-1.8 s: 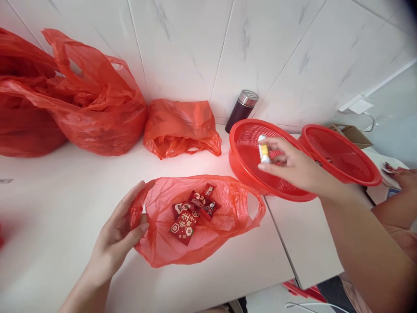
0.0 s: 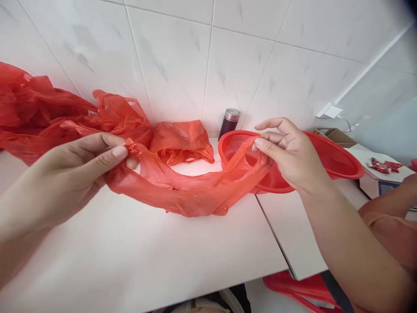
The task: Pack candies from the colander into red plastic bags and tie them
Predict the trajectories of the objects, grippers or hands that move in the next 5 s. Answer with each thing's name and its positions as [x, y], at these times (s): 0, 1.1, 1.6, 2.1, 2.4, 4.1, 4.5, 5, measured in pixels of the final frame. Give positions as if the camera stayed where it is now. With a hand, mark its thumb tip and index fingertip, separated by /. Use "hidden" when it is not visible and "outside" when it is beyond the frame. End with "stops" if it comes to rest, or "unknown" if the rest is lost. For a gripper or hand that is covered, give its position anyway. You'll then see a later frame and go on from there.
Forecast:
red plastic bag: [189, 190] [175, 209] [194, 193] hidden [164, 204] [161, 200] [161, 200] [168, 194]
left hand: [127, 157]/[127, 159] [147, 202]/[150, 194] unknown

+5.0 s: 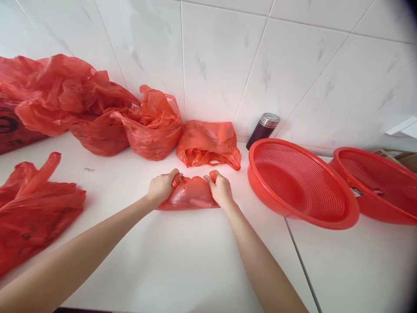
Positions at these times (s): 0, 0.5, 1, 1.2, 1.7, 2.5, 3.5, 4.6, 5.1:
red plastic bag: [189, 194] [192, 192] [190, 201] [191, 204] [190, 207] [195, 197] [170, 205] hidden hidden
left hand: [179, 180]/[177, 181] [183, 182]/[179, 182] [181, 182]/[178, 186] [185, 191]/[181, 193] [190, 191]/[192, 187] [174, 181]/[182, 179] [144, 188]/[137, 177] unknown
right hand: [206, 175]/[208, 180] [212, 176]/[211, 179] [201, 190]/[203, 184] [206, 185]/[206, 181] [205, 186]/[200, 184] [226, 169]/[220, 176] unknown

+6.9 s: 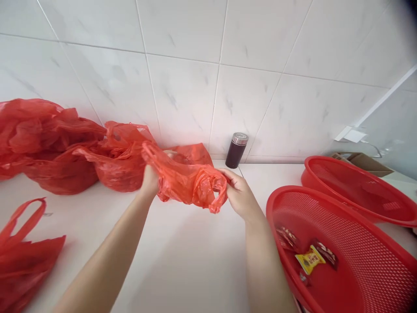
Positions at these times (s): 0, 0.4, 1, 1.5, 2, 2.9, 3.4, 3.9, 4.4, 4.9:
red plastic bag: [186, 180] [185, 208] [191, 206] [170, 243] [182, 242] [206, 253] [202, 261] [211, 271] [208, 299] [205, 285]
yellow candy and small red candy: [310, 259] [310, 259] [310, 259] [310, 259] [310, 259] [310, 259] [310, 259] [274, 221] [254, 199] [271, 179]
left hand: [164, 158]/[169, 156] [175, 212]/[170, 193] [152, 206]/[149, 210] unknown
right hand: [216, 181]/[207, 173] [215, 195]/[203, 194] [242, 282]/[216, 258] [197, 247]/[192, 232] [201, 270]/[200, 259] [204, 271]/[202, 221] outside/[298, 270] [246, 213]/[249, 198] [254, 212]/[250, 194] [269, 177]/[268, 177]

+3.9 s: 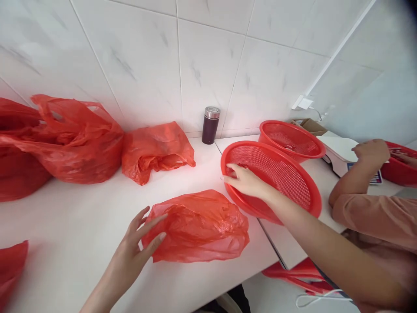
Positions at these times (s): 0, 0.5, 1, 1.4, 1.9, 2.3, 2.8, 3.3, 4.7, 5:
red plastic bag: [197, 228] [197, 246] [193, 238] [193, 236] [186, 225] [187, 225] [187, 225] [189, 222] [185, 221] [182, 223]
yellow candy and small red candy: [246, 181] [229, 168] [240, 144] [186, 223] [195, 213] stops
dark red snack packet with white label: [282, 195] [282, 195] [282, 195] [282, 195] [282, 195] [263, 192] [241, 188] [214, 184] [185, 217] hidden
red snack packet: hidden hidden [219, 164] [219, 164] [219, 164] [219, 164] [219, 164] [219, 164] [203, 167] [185, 225]
left hand: [161, 232]/[164, 215] [152, 237]/[155, 218] [151, 231]/[155, 212] [160, 234]/[164, 205] [151, 224]/[151, 201] [150, 227]/[142, 203] [142, 239]/[132, 214] [146, 232]/[146, 213] [138, 226]/[143, 209] [136, 230]/[141, 211]
right hand: [221, 176]/[224, 165] [230, 178]/[226, 164] [238, 142]/[237, 143] [185, 235]/[189, 229] [205, 207]/[197, 198] [230, 175]/[220, 169] [240, 190]/[242, 190] [224, 183]/[223, 176] [206, 172]/[192, 162] [190, 226]/[169, 224]

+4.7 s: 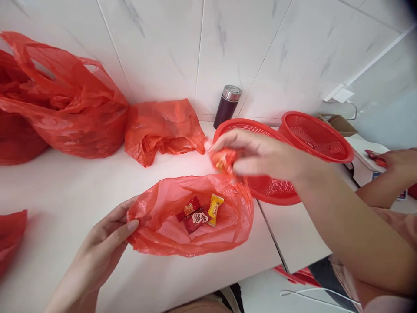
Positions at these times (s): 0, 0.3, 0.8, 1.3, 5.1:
red snack packet: [223, 160] [191, 221] [190, 218] [190, 218] hidden
right hand: [228, 167]/[211, 153] [198, 225]/[175, 220] [223, 164]/[219, 159] [232, 152]/[226, 148] unknown

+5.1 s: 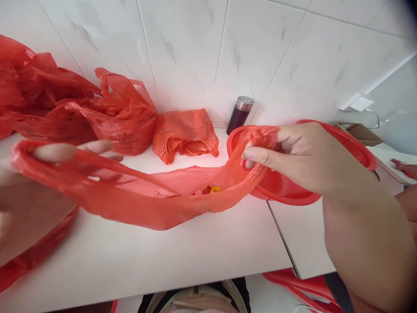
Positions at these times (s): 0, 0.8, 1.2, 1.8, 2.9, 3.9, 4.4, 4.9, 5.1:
red plastic bag: hidden [195, 211] [178, 183] [185, 190] [185, 193] [188, 191] [187, 192] [181, 199] [183, 202]

